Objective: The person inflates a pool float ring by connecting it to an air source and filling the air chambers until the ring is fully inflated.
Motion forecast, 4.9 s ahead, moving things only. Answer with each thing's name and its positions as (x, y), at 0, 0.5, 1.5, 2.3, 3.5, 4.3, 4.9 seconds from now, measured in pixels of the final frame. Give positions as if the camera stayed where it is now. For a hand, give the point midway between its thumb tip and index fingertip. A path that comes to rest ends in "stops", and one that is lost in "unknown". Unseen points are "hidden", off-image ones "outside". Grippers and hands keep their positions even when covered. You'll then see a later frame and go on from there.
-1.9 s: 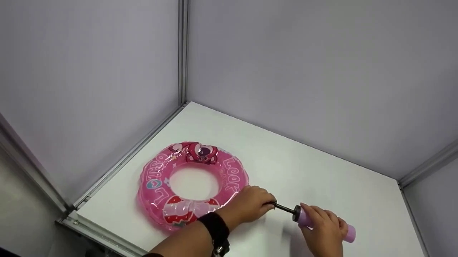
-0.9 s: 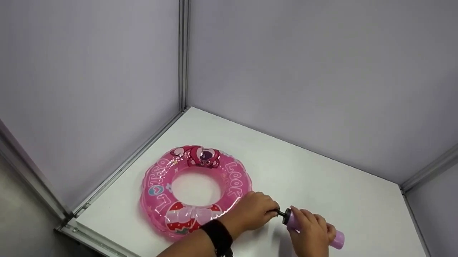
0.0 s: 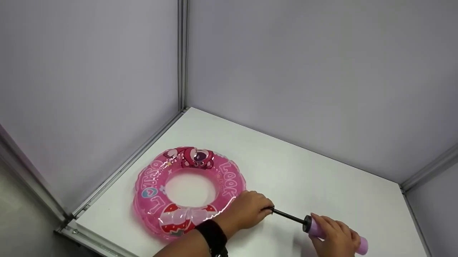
purple hand air pump: (315, 227) (308, 222) (301, 218) (303, 218) (312, 224) (297, 215) (291, 214)
right hand: (310, 223) (303, 217) (293, 213) (297, 214) (305, 220) (288, 211) (283, 210)

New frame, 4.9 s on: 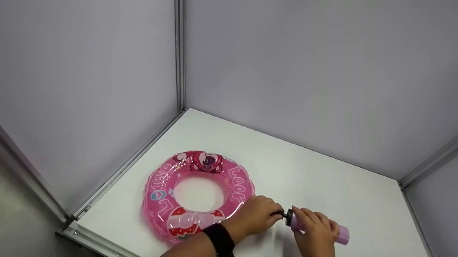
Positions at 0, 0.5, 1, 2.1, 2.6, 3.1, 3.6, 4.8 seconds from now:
purple hand air pump: (302, 222) (325, 235) (333, 235) (311, 228) (338, 238) (306, 222) (300, 221) (307, 225)
right hand: (293, 218) (319, 229) (326, 231) (305, 223) (331, 233) (296, 217) (290, 217) (297, 220)

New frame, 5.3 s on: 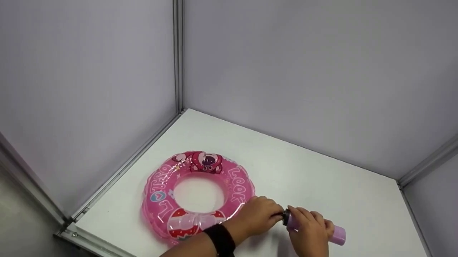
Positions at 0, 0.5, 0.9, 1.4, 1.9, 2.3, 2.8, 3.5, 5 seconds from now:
purple hand air pump: (300, 222) (300, 222) (300, 222) (296, 221) (292, 224) (290, 224) (293, 221) (300, 221) (330, 221)
left hand: (284, 214) (277, 204) (250, 189) (250, 199) (249, 204) (249, 204) (249, 203) stops
right hand: (289, 215) (289, 215) (289, 215) (287, 216) (283, 219) (269, 214) (262, 212) (267, 216) (310, 190)

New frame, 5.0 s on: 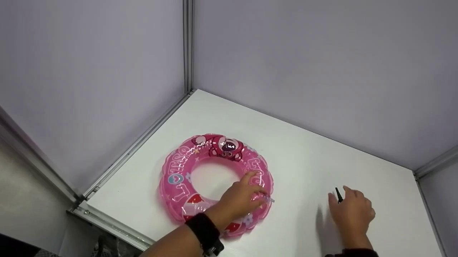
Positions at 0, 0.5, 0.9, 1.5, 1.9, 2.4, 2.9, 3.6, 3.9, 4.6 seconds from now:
right hand: (333, 192) (273, 195) (274, 193) (268, 192) (268, 193) (267, 193) (268, 193) (268, 191) (269, 191) (265, 193)

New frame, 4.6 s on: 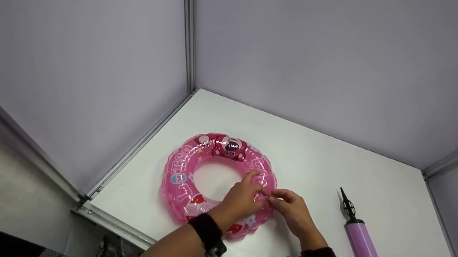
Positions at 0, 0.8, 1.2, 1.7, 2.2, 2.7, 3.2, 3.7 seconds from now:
left hand: (265, 196) (269, 193) (267, 191) (261, 190) (257, 190) (264, 189) (265, 190) unknown
right hand: (270, 193) (270, 192) (267, 191) (261, 191) (257, 192) (269, 192) (278, 190) unknown

